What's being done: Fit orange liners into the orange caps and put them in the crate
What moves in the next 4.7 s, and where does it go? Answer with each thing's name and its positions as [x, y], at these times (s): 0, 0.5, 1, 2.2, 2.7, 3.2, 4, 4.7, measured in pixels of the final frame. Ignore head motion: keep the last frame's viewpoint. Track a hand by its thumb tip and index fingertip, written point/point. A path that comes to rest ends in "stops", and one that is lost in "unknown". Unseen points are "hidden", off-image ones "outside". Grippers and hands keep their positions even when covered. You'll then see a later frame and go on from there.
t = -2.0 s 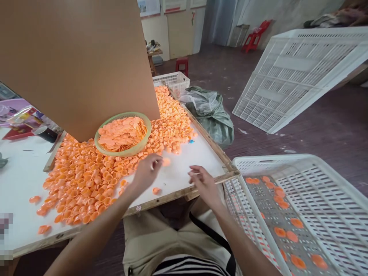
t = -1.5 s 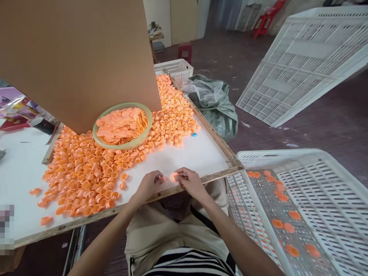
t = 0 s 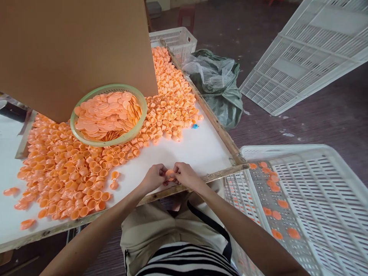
flat orange liner: hidden hidden hidden hidden [184, 191] [188, 187] [180, 166] [184, 165]
orange cap: hidden hidden hidden hidden hidden hidden [160, 175] [170, 169]
left hand: [173, 177]/[168, 175] [170, 179]/[167, 175] [171, 179]/[166, 176] [108, 117]/[112, 118] [174, 191]/[177, 181] [144, 167]/[144, 157] [158, 169]/[160, 171] [166, 171]/[172, 168]

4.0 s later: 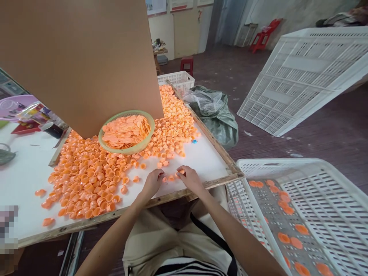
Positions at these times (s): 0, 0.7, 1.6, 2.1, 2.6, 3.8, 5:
orange cap: [164, 179] [173, 174] [178, 182] [175, 176] [176, 177] hidden hidden
orange cap: hidden hidden hidden hidden hidden [161, 176] [172, 178]
left hand: [162, 174]/[165, 177] [169, 176]/[174, 173] [174, 179]/[177, 179] [173, 173]/[172, 174] [175, 174]/[174, 173] [128, 133]/[130, 134] [172, 175]/[171, 177]
right hand: [179, 173]/[177, 172] [186, 172]/[185, 172] [179, 178]/[178, 178] [178, 176]/[180, 180] [176, 176]/[178, 182] [257, 184]/[253, 185] [174, 175]/[174, 176]

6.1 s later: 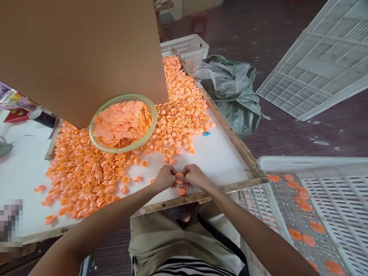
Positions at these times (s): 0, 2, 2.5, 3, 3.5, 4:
left hand: [179, 178]/[176, 177] [145, 169]/[145, 167] [171, 177]/[168, 181] [164, 167]/[166, 162] [171, 167]/[173, 161] [171, 174]/[168, 181]

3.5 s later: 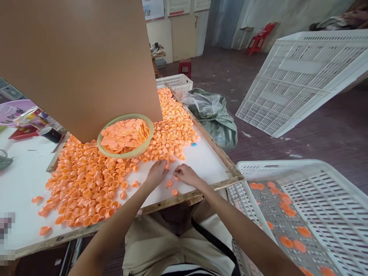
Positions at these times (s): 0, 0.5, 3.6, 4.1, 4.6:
left hand: [166, 170]/[167, 165] [166, 176]/[163, 182] unknown
right hand: [175, 173]/[175, 173] [176, 163]/[174, 164] unknown

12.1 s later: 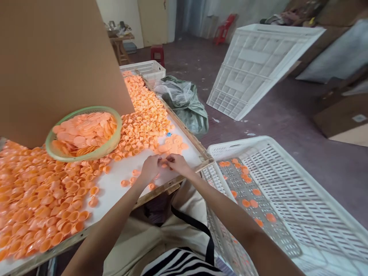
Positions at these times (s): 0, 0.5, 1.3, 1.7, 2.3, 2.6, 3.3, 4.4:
left hand: [161, 161]/[163, 163] [164, 169]/[163, 167] [165, 170]/[164, 167] [164, 168]/[164, 166] [164, 167]/[164, 166] [166, 167]/[164, 165] [178, 166]/[178, 167] [167, 167]/[166, 167]
right hand: [165, 162]/[166, 162] [168, 169]/[169, 167] [171, 168]/[169, 166] [170, 166]/[170, 166] [168, 168]/[169, 165] [168, 166]/[169, 166] [197, 166]/[195, 162] [168, 165]/[169, 164]

